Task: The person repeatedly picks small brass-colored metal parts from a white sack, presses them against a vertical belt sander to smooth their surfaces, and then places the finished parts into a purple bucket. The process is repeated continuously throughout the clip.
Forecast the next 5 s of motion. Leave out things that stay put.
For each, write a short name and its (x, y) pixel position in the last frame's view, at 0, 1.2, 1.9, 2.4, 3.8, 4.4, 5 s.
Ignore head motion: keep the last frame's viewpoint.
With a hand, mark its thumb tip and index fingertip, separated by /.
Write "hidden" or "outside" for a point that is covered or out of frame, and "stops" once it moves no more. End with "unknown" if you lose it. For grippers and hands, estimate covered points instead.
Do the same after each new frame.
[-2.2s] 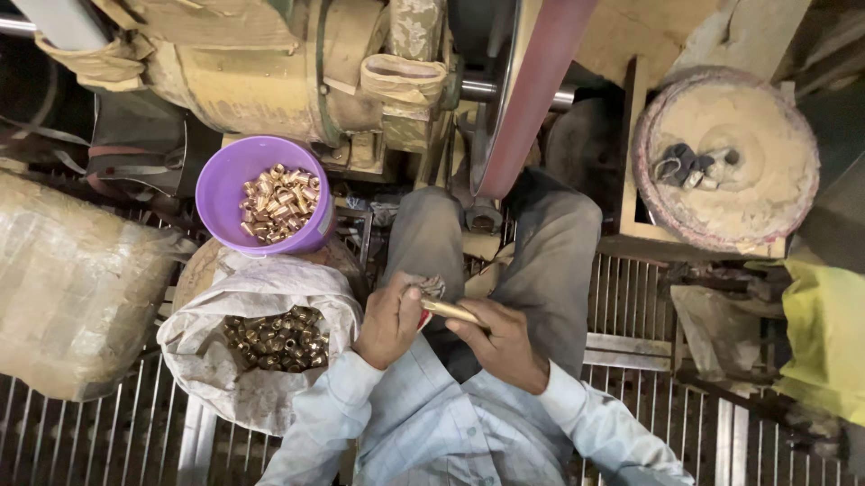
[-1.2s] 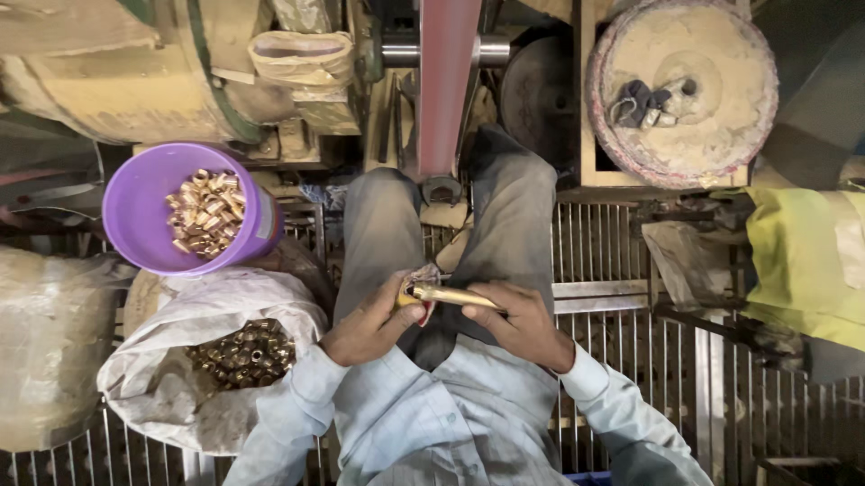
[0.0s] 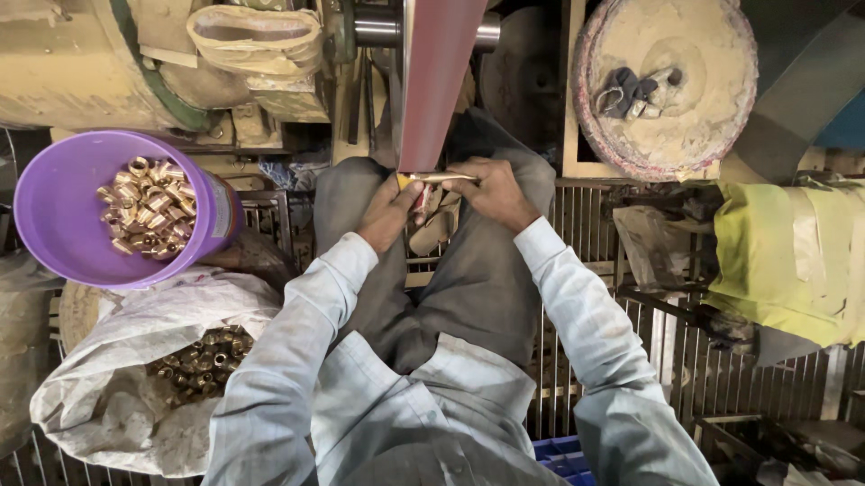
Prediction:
brass holder rod: (451, 177) (445, 183) (451, 260) (435, 184) (434, 193) (437, 181) (443, 179)
small brass fitting: (419, 177) (423, 183) (424, 255) (417, 184) (415, 191) (417, 181) (416, 180)
left hand: (418, 182)/(427, 183) (415, 181)/(428, 191) (422, 267)/(419, 232) (420, 192)/(430, 188) (418, 203)/(424, 190) (420, 189)/(429, 186) (420, 186)/(428, 185)
right hand: (448, 183)/(447, 166) (446, 185)/(448, 181) (467, 266)/(463, 247) (446, 188)/(454, 188) (445, 198)/(443, 183) (441, 189)/(438, 172) (436, 181)/(434, 174)

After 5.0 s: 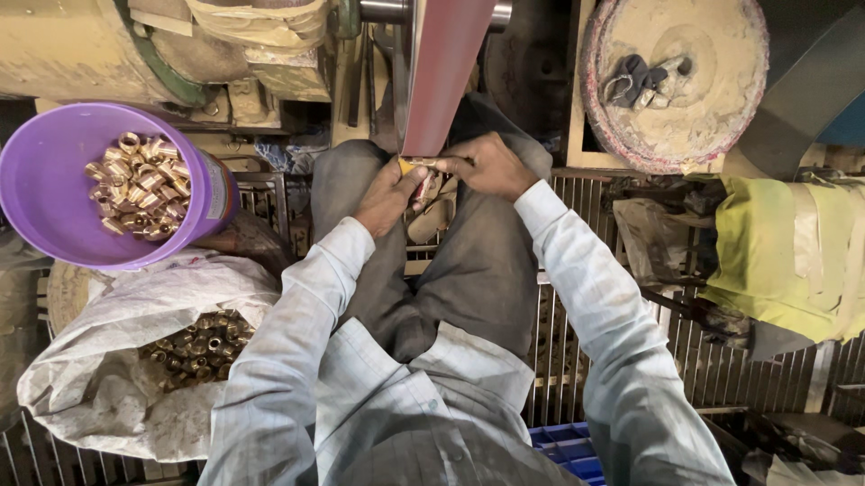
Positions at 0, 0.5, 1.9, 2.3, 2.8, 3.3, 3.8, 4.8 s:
left hand: (424, 169)/(431, 167) (425, 176)/(430, 188) (427, 175)/(432, 173) stops
right hand: (441, 164)/(439, 156) (443, 163)/(454, 189) (454, 175)/(450, 154) (452, 171)/(450, 162) (453, 168)/(452, 178) (452, 175)/(450, 160) (450, 169)/(450, 165) (451, 178)/(449, 157)

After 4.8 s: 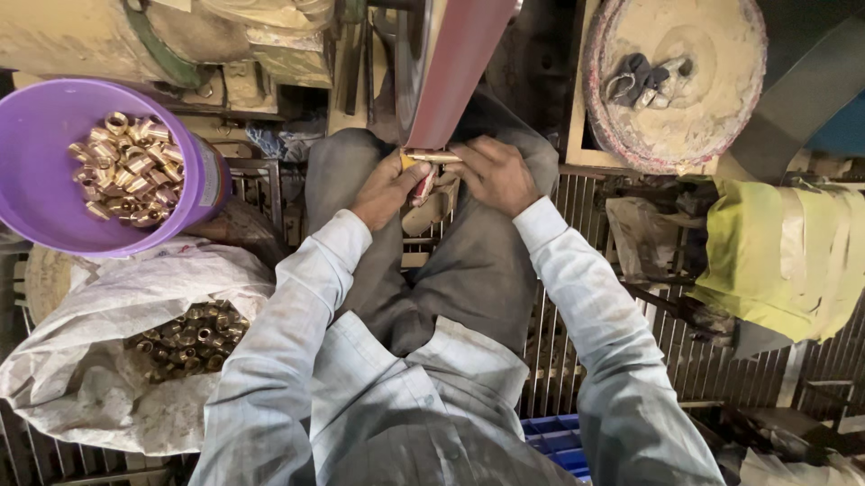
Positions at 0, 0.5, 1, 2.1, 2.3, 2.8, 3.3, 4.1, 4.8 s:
brass holder rod: (446, 158) (461, 157) (443, 155) (422, 297) (407, 323) (378, 313) (395, 320) (386, 340) (440, 326)
small brass fitting: (420, 155) (424, 153) (418, 154) (394, 285) (375, 304) hidden hidden hidden hidden
left hand: (427, 165)/(435, 163) (431, 164)/(440, 165) (424, 165)/(434, 161) (379, 283)/(407, 259) (373, 310)/(384, 286) (133, 222)/(153, 219) (203, 313)/(191, 308) (217, 329)/(193, 325) (401, 341)/(408, 315)
right hand: (455, 168)/(454, 147) (454, 144)/(459, 172) (451, 165)/(452, 144) (438, 291)/(428, 323) (412, 311)/(406, 349) (390, 328)/(401, 326) (403, 335)/(396, 336) (391, 360)/(390, 331) (416, 345)/(421, 310)

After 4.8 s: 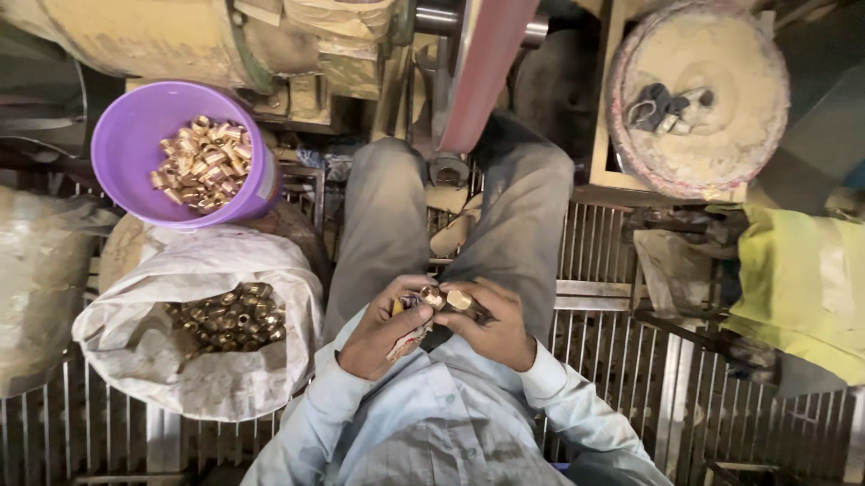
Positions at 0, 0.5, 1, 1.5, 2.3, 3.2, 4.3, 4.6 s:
brass holder rod: (462, 302) (459, 298) (451, 291) (446, 290) (435, 291) (465, 289) (482, 189) (478, 166)
small brass fitting: (431, 296) (434, 295) (425, 287) (420, 287) (418, 283) (438, 272) (455, 185) (453, 163)
left hand: (425, 308)/(433, 289) (438, 311)/(438, 293) (421, 290)/(433, 283) (422, 298)/(427, 282) (422, 270)/(425, 267) (383, 246)/(397, 240) (457, 196)/(463, 187) (458, 171)/(466, 171)
right hand: (439, 318)/(446, 286) (450, 310)/(448, 285) (448, 303)/(453, 271) (457, 305)/(460, 275) (437, 303)/(443, 278) (456, 305)/(447, 294) (484, 195)/(487, 177) (481, 172)/(484, 157)

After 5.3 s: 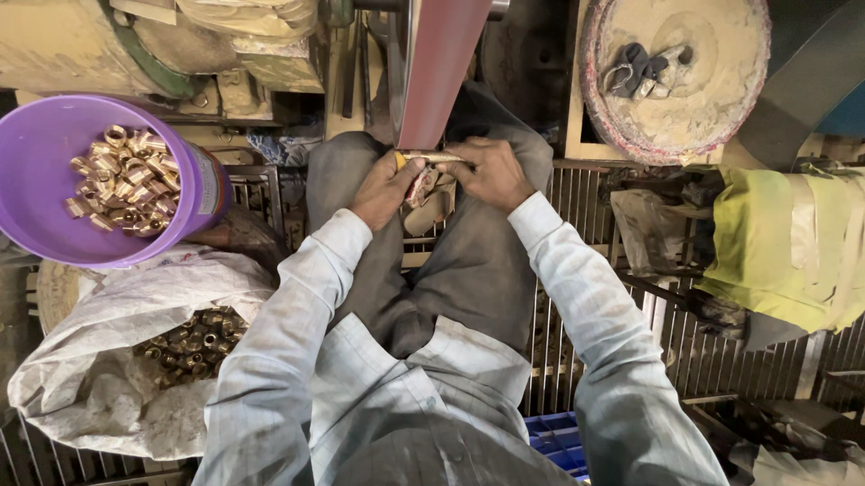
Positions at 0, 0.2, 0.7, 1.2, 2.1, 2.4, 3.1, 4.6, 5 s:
brass holder rod: (445, 157) (446, 158) (443, 161) (468, 255) (439, 158) (440, 155) (437, 176) (440, 164) (441, 160)
small brass fitting: (415, 155) (416, 157) (417, 159) (425, 247) (414, 156) (414, 154) (415, 176) (418, 162) (417, 160)
left hand: (419, 160)/(429, 160) (419, 160)/(428, 162) (421, 169)/(430, 170) (430, 265)/(431, 235) (423, 162)/(434, 165) (423, 161)/(434, 163) (426, 185)/(429, 181) (432, 171)/(435, 179) (429, 167)/(440, 170)
right hand: (442, 166)/(443, 149) (442, 166)/(442, 152) (443, 167)/(441, 161) (457, 270)/(455, 261) (444, 167)/(445, 150) (444, 163)/(443, 150) (443, 179)/(443, 169) (455, 171)/(450, 153) (447, 169)/(447, 150)

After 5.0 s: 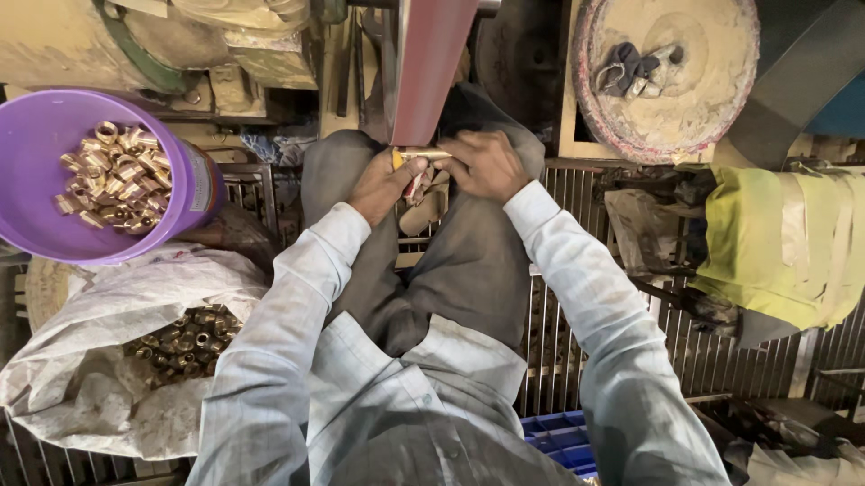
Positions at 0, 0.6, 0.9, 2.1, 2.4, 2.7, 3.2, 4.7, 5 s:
brass holder rod: (435, 154) (445, 155) (449, 165) (434, 152) (431, 153) (442, 155) (429, 280) (401, 331) (377, 317)
small brass fitting: (411, 154) (412, 154) (415, 162) (411, 152) (410, 153) (409, 156) (402, 271) (377, 315) hidden
left hand: (423, 161)/(433, 164) (423, 161)/(429, 163) (425, 173)/(429, 160) (420, 158)/(427, 157) (420, 159)/(426, 157) (420, 162)/(428, 156) (417, 306)/(410, 252) (377, 283)/(389, 302) (360, 275)/(375, 299)
right hand: (440, 163)/(441, 144) (439, 148)/(445, 166) (448, 178)/(444, 159) (435, 156)/(430, 147) (431, 150)/(448, 166) (431, 143)/(442, 163) (441, 290)/(438, 291) (406, 316)/(404, 352) (387, 324)/(401, 345)

